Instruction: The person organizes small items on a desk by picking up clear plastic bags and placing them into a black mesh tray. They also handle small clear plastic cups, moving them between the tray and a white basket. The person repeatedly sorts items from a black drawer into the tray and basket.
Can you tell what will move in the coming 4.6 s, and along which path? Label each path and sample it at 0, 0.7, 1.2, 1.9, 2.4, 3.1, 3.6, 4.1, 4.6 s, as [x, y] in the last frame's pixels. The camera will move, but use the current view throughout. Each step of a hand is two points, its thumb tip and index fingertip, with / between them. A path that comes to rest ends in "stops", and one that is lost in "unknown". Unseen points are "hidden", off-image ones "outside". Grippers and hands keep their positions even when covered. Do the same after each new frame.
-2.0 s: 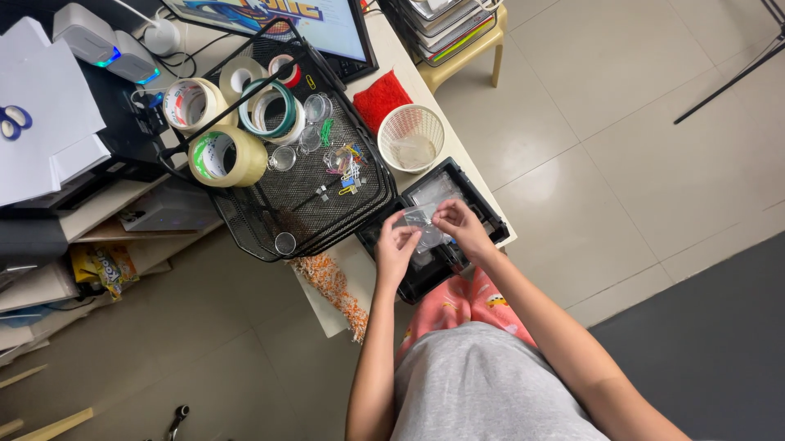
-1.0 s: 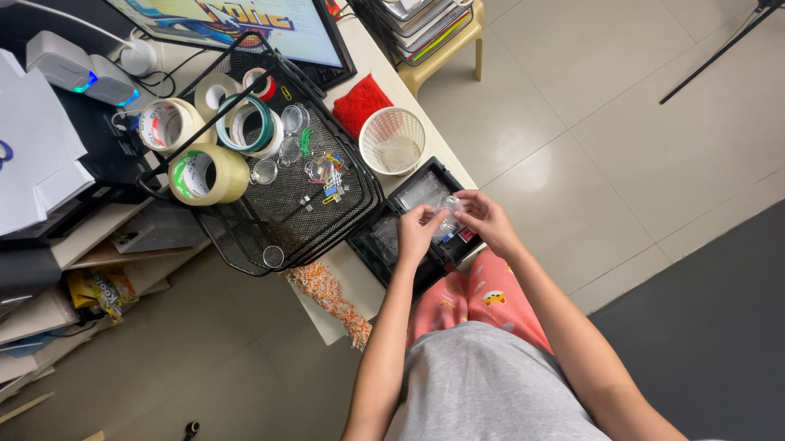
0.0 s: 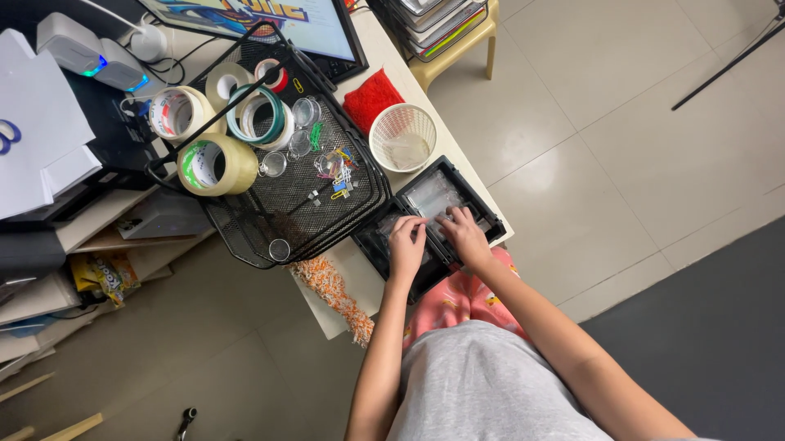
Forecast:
small clear plastic bag with small parts: [440, 225] [444, 225] [447, 227] [449, 223] [450, 223] [462, 220] stops
left hand: [423, 224]/[425, 219] [399, 232]/[401, 228] [425, 233]/[428, 229] [454, 248]/[448, 234] [453, 247]/[447, 232] [413, 247]/[384, 232] [407, 237]/[391, 235] [401, 238]/[397, 240] [398, 246]/[391, 242]
right hand: [441, 230]/[436, 218] [451, 236]/[431, 223] [463, 234]/[457, 223] [463, 237]/[454, 221] [464, 240]/[454, 220] [425, 247]/[416, 234] [425, 248]/[414, 237] [427, 249]/[417, 239] [413, 242]/[419, 236]

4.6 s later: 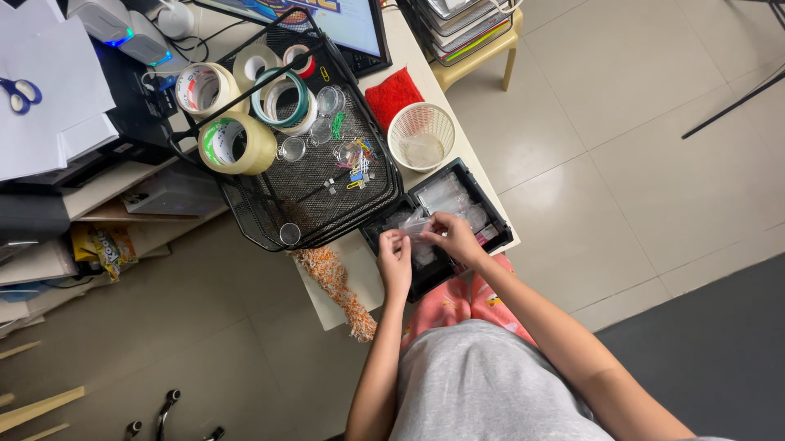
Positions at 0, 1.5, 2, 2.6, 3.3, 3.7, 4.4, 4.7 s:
small clear plastic bag with contents: [416, 229] [471, 215] [465, 221] [472, 227] stops
clear zip bag: hidden hidden hidden hidden [430, 135] [430, 155] [366, 237] [342, 263]
left hand: [407, 237]/[401, 233] [465, 207]/[459, 208] [458, 218]/[460, 213] [447, 207]/[447, 191] [434, 162]/[428, 153] [425, 159]/[424, 158] [392, 231]/[338, 229] [357, 258]/[322, 258]
right hand: [423, 235]/[428, 230] [483, 234]/[482, 219] [473, 236]/[467, 220] [454, 209]/[450, 203] [434, 127]/[428, 118] [440, 149]/[439, 145] [370, 230]/[369, 225] [343, 244]/[344, 243]

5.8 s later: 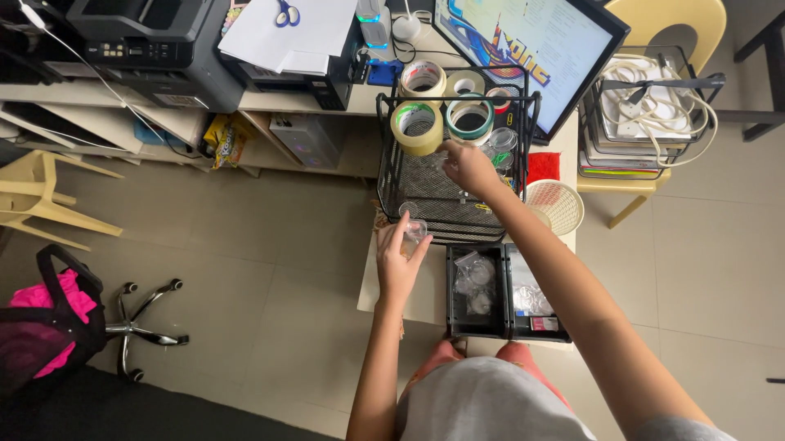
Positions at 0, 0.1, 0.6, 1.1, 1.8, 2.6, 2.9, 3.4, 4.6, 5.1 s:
clear zip bag: [413, 233] [413, 233] [418, 230] [429, 222] [439, 223] [465, 218] [468, 217] [469, 217] [456, 218] [452, 221]
round clear plastic case: [444, 153] [435, 164] [435, 209] [432, 214] [447, 216] [466, 218] [468, 218] [470, 218] hidden [451, 223]
left hand: [429, 238]/[408, 212] [428, 236]/[406, 210] [432, 235]/[410, 209] [439, 230]/[416, 200] [453, 223]/[439, 190] [450, 217]/[445, 214] [465, 229]/[467, 206] [454, 209]/[459, 204] [448, 198]/[455, 192] [438, 203]/[445, 194]
right hand: [443, 167]/[441, 151] [440, 175]/[430, 157] [437, 214]/[436, 200] [432, 214]/[448, 207] [445, 218]/[445, 211] [485, 224]/[491, 217] [484, 229]/[486, 220] [483, 211]/[478, 201] [446, 234]/[450, 200] [465, 216]/[462, 207]

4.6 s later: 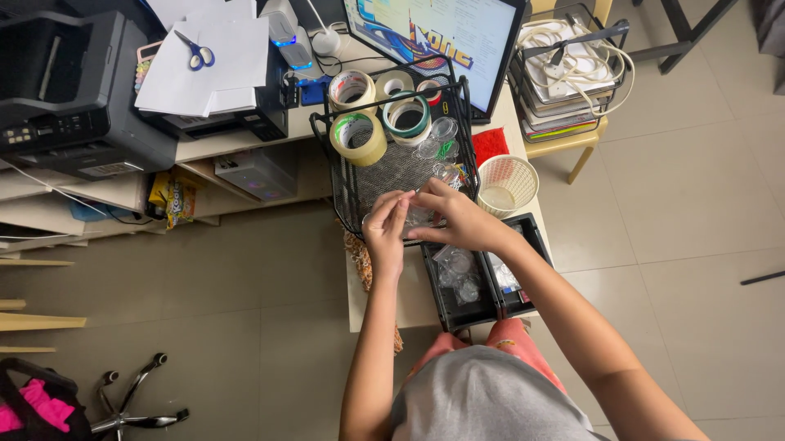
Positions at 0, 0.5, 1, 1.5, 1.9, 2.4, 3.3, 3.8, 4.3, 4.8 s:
clear zip bag: [418, 218] [415, 222] [426, 220] [455, 258] [457, 251] [454, 264] stops
clear zip bag: hidden hidden hidden hidden hidden [477, 206] [515, 180] [462, 188] [453, 209] [421, 201]
left hand: [405, 201]/[410, 193] [397, 208]/[402, 197] [412, 214]/[413, 209] [444, 248]/[443, 248] [463, 258]/[461, 256] [502, 210]/[502, 202] [501, 180]/[501, 178] [454, 190]/[439, 180] [462, 213]/[453, 199] [410, 205]/[408, 202]
right hand: [412, 237]/[407, 203] [426, 214]/[421, 206] [432, 209]/[428, 193] [459, 244]/[456, 230] [502, 202]/[502, 199] [480, 207]/[480, 205] [521, 176]/[505, 176] [489, 187]/[488, 186] [446, 209]/[468, 205] [424, 166]/[429, 160]

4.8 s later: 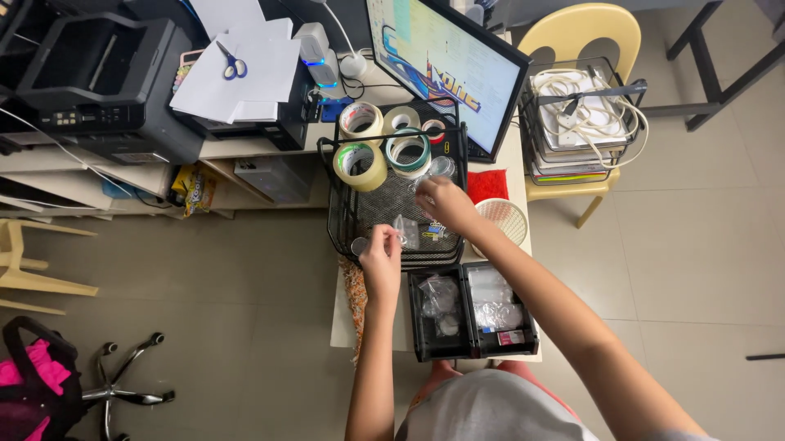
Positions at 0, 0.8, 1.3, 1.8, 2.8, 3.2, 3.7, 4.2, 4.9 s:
clear zip bag: [406, 233] [385, 250] [383, 266] [366, 266] [378, 275] [384, 261] [374, 258] [381, 261] [409, 291]
round clear plastic case: [423, 185] [402, 188] [387, 223] [373, 258] [379, 250] [389, 242] [385, 243] hidden hidden
left hand: [394, 235]/[393, 232] [383, 245]/[376, 244] [381, 252]/[363, 250] [399, 270]/[364, 235] [358, 236]/[382, 221] [370, 235]/[391, 231] [369, 235]/[380, 216] [387, 260]/[382, 250] [409, 295]/[399, 281]
right hand: [416, 199]/[422, 193] [407, 201]/[399, 188] [391, 220]/[391, 208] [378, 262]/[365, 251] [378, 252]/[374, 236] [388, 237]/[380, 223] [388, 239]/[392, 231] [397, 250]/[396, 242] [416, 273]/[414, 262]

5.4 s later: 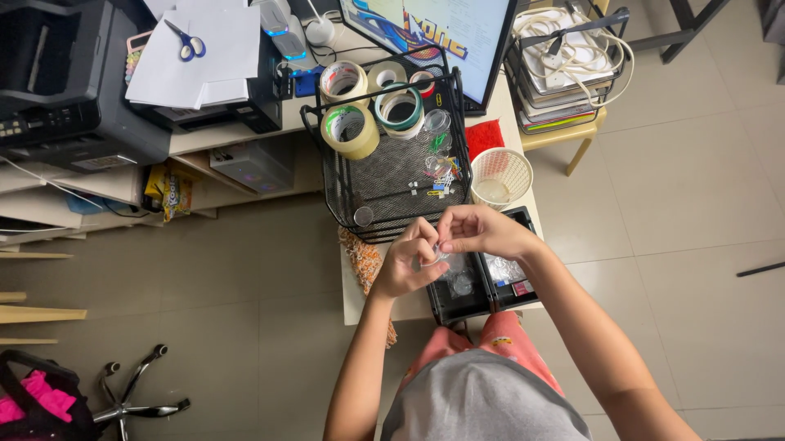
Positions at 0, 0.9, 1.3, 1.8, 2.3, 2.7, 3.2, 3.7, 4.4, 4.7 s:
clear zip bag: hidden hidden hidden hidden [496, 181] [489, 188] [491, 185] [523, 170] [482, 203] [461, 223]
left hand: [446, 269]/[426, 267] [430, 261]/[427, 256] [436, 240]/[433, 234] [446, 243]/[442, 244] [454, 257]/[451, 255] [480, 220]/[478, 213] [504, 193]/[500, 182] [500, 181]/[500, 181] [472, 201]/[468, 199] [456, 209]/[445, 219]
right hand: [446, 250]/[445, 242] [451, 239]/[450, 248] [458, 232]/[456, 233] [455, 242]/[456, 239] [483, 226]/[481, 221] [501, 186]/[496, 188] [496, 186]/[492, 189] [540, 176]/[534, 162] [490, 190]/[484, 174] [452, 137]/[446, 133]

